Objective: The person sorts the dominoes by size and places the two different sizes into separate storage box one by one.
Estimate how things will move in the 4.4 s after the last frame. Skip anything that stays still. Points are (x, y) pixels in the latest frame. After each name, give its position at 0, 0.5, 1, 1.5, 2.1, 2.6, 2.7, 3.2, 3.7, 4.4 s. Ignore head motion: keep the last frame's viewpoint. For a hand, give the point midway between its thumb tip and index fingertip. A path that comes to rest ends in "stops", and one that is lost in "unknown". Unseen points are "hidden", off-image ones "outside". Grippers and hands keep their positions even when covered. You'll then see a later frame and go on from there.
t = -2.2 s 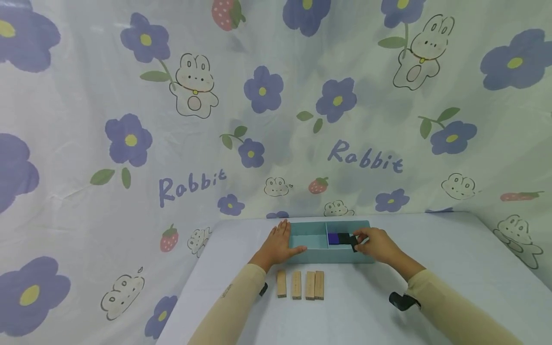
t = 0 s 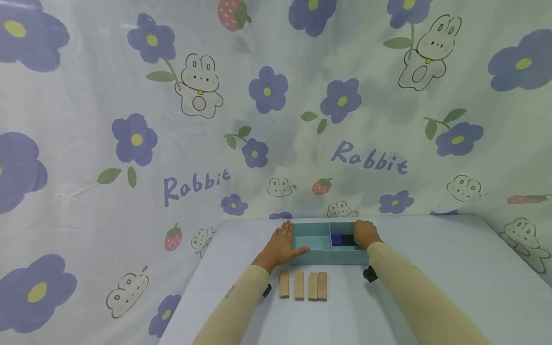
large wooden domino: (284, 285) (284, 285) (284, 285) (284, 285) (284, 285) (284, 285) (284, 285) (284, 284) (283, 286) (279, 271)
left hand: (291, 237) (291, 237) (291, 237) (276, 239) (261, 272) (270, 287) (271, 286) (275, 286) (273, 286) (266, 261)

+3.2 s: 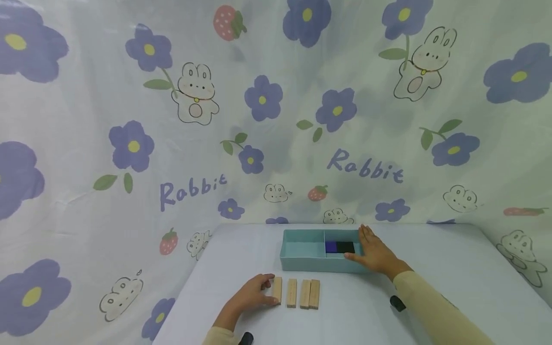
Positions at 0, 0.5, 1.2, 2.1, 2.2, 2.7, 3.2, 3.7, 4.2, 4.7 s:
large wooden domino: (277, 290) (276, 293) (272, 277) (283, 245) (284, 246) (295, 242) (303, 234) (312, 238) (315, 246) (319, 249)
left hand: (268, 292) (266, 292) (260, 267) (268, 239) (269, 238) (284, 235) (293, 231) (302, 237) (305, 247) (309, 252)

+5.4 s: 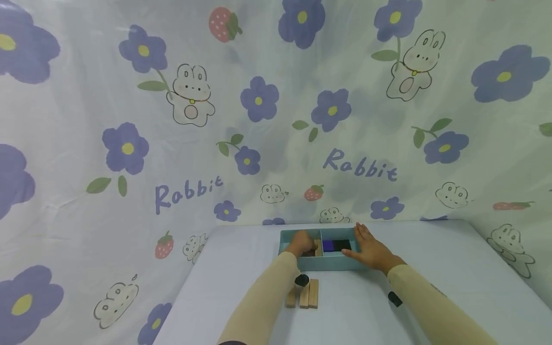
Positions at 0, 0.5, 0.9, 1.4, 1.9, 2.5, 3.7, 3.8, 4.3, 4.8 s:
large wooden domino: (292, 297) (292, 297) (292, 297) (292, 297) (292, 297) (292, 297) (290, 293) (290, 293) (287, 287) (290, 281)
left hand: (307, 250) (308, 249) (307, 242) (298, 242) (291, 257) (279, 279) (280, 294) (280, 294) (277, 284) (279, 279)

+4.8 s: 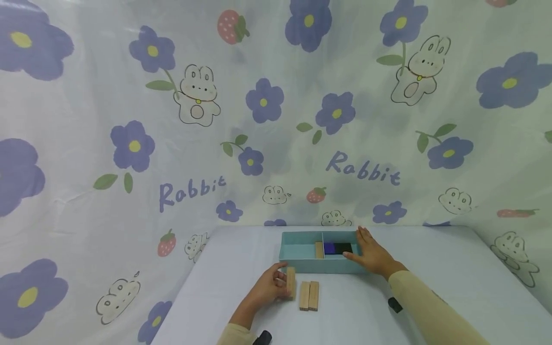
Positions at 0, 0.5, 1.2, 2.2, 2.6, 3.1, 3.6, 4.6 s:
large wooden domino: (291, 283) (289, 270) (287, 245) (302, 241) (307, 246) (309, 249) stops
left hand: (280, 280) (278, 271) (276, 247) (293, 244) (298, 247) stops

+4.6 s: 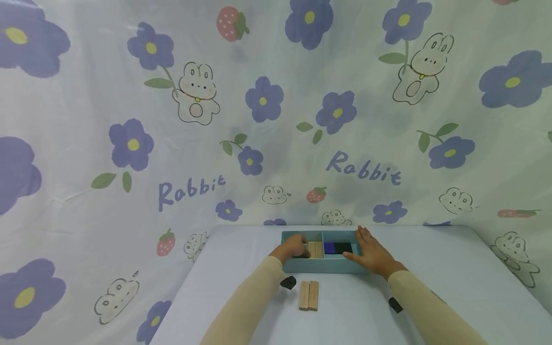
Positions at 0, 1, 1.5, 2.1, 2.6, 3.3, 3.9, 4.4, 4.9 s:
large wooden domino: (304, 295) (304, 295) (304, 295) (304, 295) (303, 295) (304, 298) (300, 291) (296, 270) (297, 249)
left hand: (300, 250) (291, 250) (294, 269) (293, 291) (295, 295) (299, 298) (291, 288) (287, 268) (288, 249)

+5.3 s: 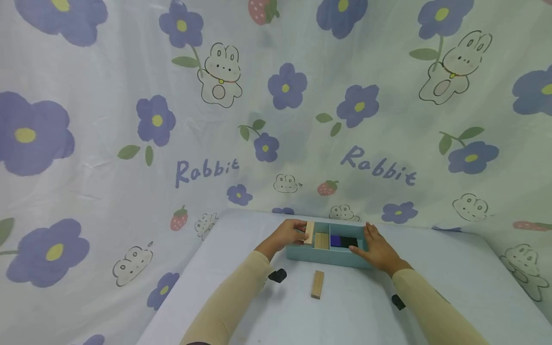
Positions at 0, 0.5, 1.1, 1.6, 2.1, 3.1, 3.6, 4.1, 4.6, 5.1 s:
left hand: (300, 232) (302, 233) (302, 235) (300, 238) (300, 243) (300, 243) (302, 236) (301, 239) (305, 255) (307, 278)

